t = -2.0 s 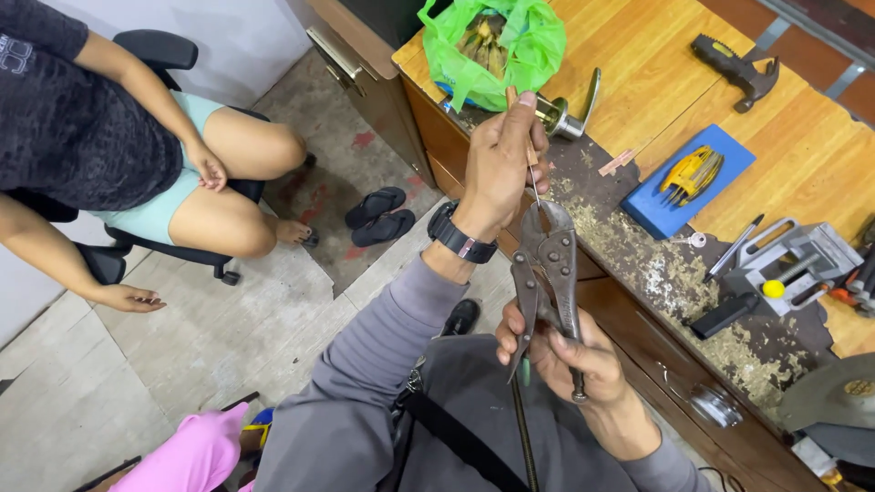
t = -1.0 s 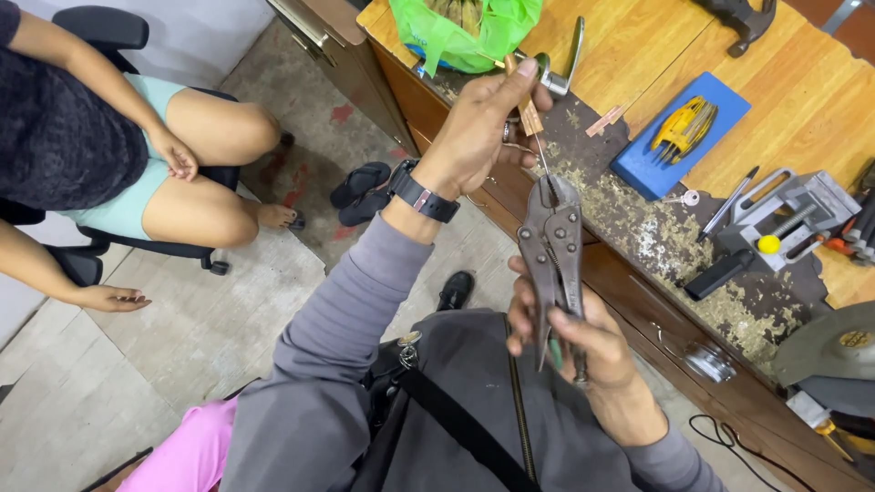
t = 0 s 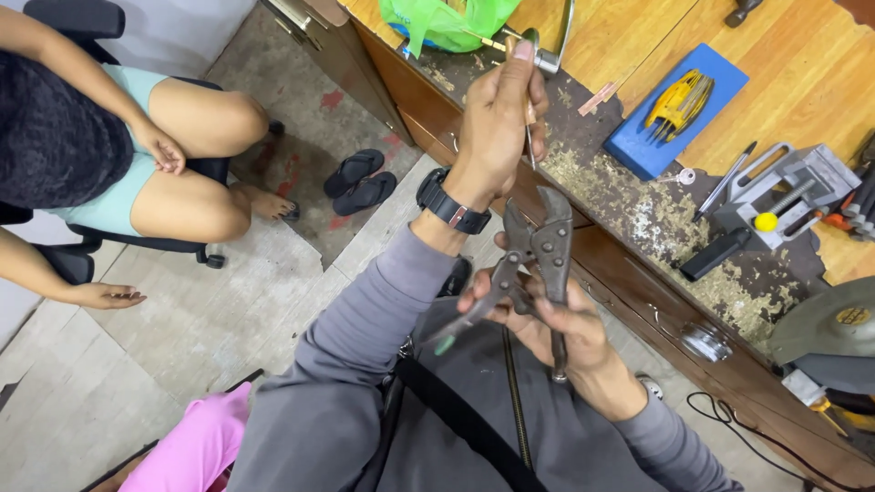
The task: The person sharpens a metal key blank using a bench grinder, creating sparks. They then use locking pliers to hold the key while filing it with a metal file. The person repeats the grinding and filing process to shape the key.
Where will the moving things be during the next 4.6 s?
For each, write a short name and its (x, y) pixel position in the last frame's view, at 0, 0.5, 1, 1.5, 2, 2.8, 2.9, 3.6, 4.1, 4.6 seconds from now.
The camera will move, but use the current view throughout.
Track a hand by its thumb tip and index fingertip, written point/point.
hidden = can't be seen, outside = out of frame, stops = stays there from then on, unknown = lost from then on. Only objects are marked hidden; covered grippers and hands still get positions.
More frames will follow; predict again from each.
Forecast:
metal locking pliers: (533, 271) (535, 261) (538, 254) (540, 252) (551, 252) (550, 255) (550, 255) (547, 243) (553, 284) (565, 298)
thin metal pick with wooden handle: (528, 112) (528, 114) (527, 116) (526, 116) (524, 112) (524, 117) (523, 118) (520, 69) (510, 47) (545, 48)
left hand: (524, 50)/(538, 103) (526, 50)/(540, 104) (524, 57)/(539, 109) (521, 55)/(537, 109) (517, 61)/(533, 102) (529, 71)/(528, 110) (529, 72)/(519, 114) (514, 27)/(515, 64) outside/(530, 28) outside/(552, 31)
right hand: (538, 304)/(496, 242) (537, 292)/(494, 242) (538, 288)/(496, 239) (539, 283)/(498, 236) (544, 280)/(508, 234) (530, 280)/(510, 234) (528, 279)/(510, 237) (563, 256)/(506, 222) (575, 295)/(519, 266) (565, 360)/(506, 296)

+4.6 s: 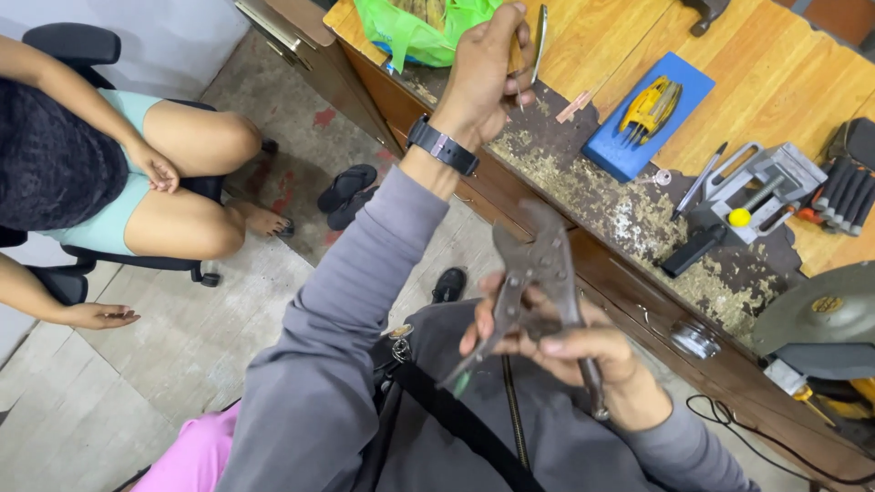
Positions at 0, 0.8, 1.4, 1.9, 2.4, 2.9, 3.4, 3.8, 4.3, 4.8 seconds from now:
metal locking pliers: (541, 290) (564, 224) (556, 229) (582, 246) (570, 274) (563, 279) (558, 279) (566, 279) (567, 295) (595, 137)
thin metal pick with wooden handle: (517, 57) (548, 67) (534, 88) (533, 100) (521, 145) (515, 160) (509, 166) (519, 128) (507, 124) (488, 144)
left hand: (523, 9)/(523, 42) outside/(555, 41) (532, 24)/(529, 92) (529, 48)/(538, 73) (501, 18)/(497, 82) (510, 35)/(498, 87) (500, 55)/(494, 97) (507, 37)/(500, 72) (501, 28)/(488, 61) (474, 51)/(470, 77)
right hand: (542, 348)/(485, 290) (552, 274)/(505, 199) (526, 270)/(510, 203) (567, 289)/(525, 225) (565, 318)/(518, 255) (542, 322)/(517, 252) (532, 310)/(529, 242) (594, 320)/(513, 271) (583, 324)/(520, 286) (586, 109)/(579, 124)

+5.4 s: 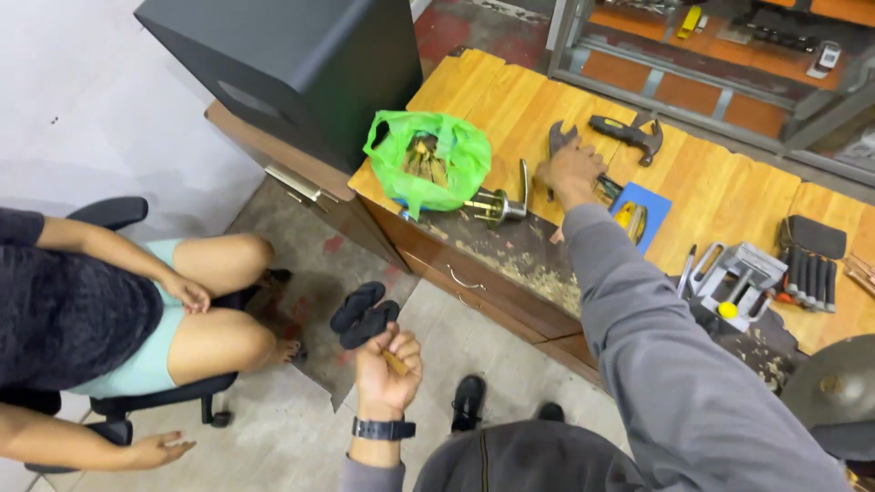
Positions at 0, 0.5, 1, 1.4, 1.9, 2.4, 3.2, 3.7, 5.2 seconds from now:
metal locking pliers: (567, 150) (567, 169) stops
thin metal pick with wooden handle: (395, 362) (461, 270) (582, 294) (628, 339) (658, 372) (669, 383) (694, 392) (826, 485) (817, 480)
left hand: (391, 332)/(389, 325) (445, 253)/(448, 247) (581, 293)/(563, 277) (632, 336)/(621, 321) (660, 360)/(649, 345) (669, 376)/(658, 358) (643, 366)/(637, 349) (546, 302)/(544, 271) (546, 300)/(541, 269)
right hand: (565, 153)/(580, 136) (500, 262)/(495, 248) (596, 298)/(584, 291) (636, 327)/(624, 332) (662, 352)/(653, 363) (675, 363)/(665, 373) (698, 388)/(685, 383) (841, 484)/(827, 476) (833, 475)/(816, 466)

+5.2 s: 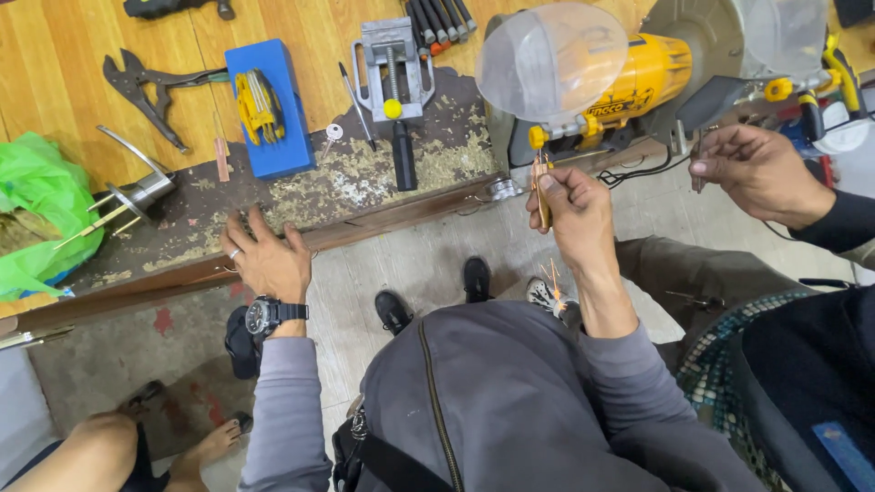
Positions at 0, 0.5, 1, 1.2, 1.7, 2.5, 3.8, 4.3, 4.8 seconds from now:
thin metal pick with wooden handle: (541, 191) (545, 229) (529, 190) (529, 191) (528, 190) (534, 203) (537, 217) stops
right hand: (546, 178)/(535, 181) (547, 216)/(537, 216) (532, 179)/(524, 183) (532, 177)/(522, 181) (533, 175)/(523, 179) (538, 185)/(528, 187) (541, 198)/(530, 199) stops

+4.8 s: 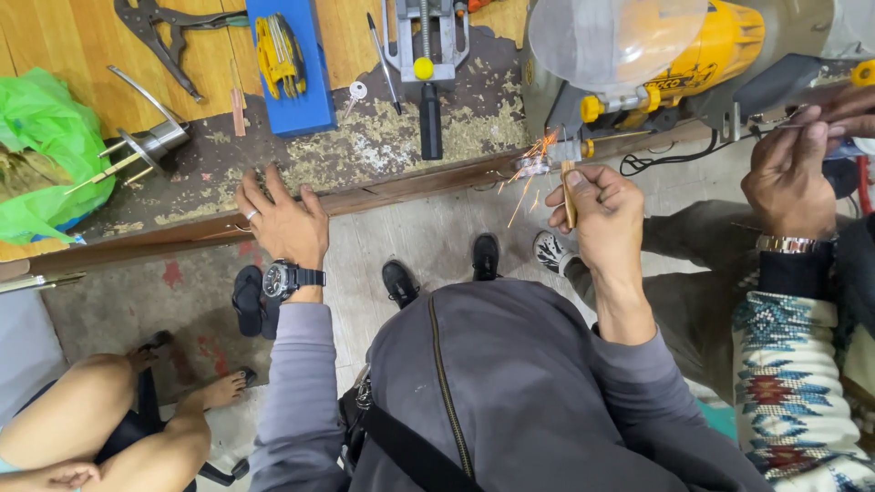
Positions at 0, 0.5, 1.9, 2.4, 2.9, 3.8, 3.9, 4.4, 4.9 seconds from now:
thin metal pick with wooden handle: (567, 191) (569, 190) (569, 186) (567, 175) (567, 166) (565, 168) (565, 171) (569, 189) (571, 194)
right hand: (575, 174)/(563, 178) (576, 174)/(565, 176) (577, 172)/(564, 174) (576, 159)/(565, 161) (576, 151)/(563, 150) (574, 153)/(562, 155) (574, 157)/(562, 159) (575, 170)/(564, 169) (577, 178)/(566, 179)

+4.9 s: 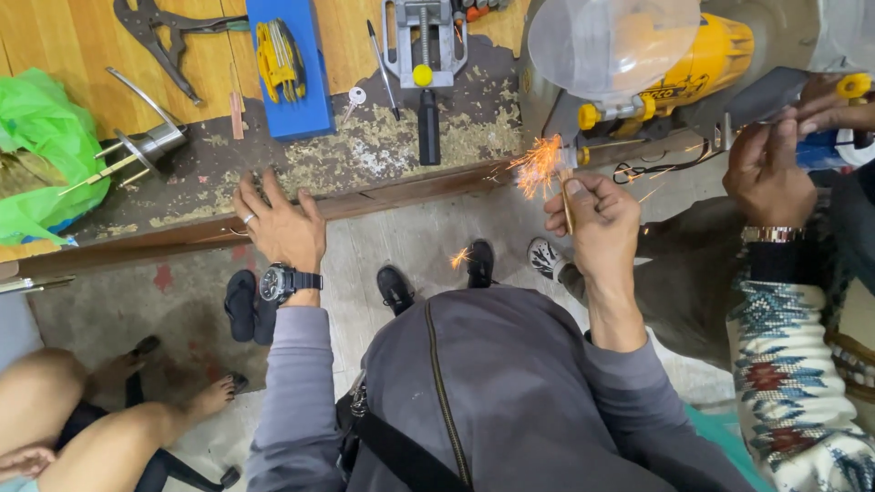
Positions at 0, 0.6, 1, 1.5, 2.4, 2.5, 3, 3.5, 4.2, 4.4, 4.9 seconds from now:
thin metal pick with wooden handle: (567, 200) (567, 214) (566, 207) (586, 174) (577, 166) (577, 165) (577, 164) (576, 166) (574, 184) (574, 188) (577, 197)
right hand: (574, 184)/(563, 184) (575, 219)/(570, 212) (561, 216)/(573, 211) (593, 177)/(592, 161) (580, 153)/(576, 149) (580, 153)/(576, 148) (580, 151)/(576, 147) (578, 153)/(573, 149) (578, 167)/(575, 165) (579, 173)/(576, 172) (579, 181)/(576, 178)

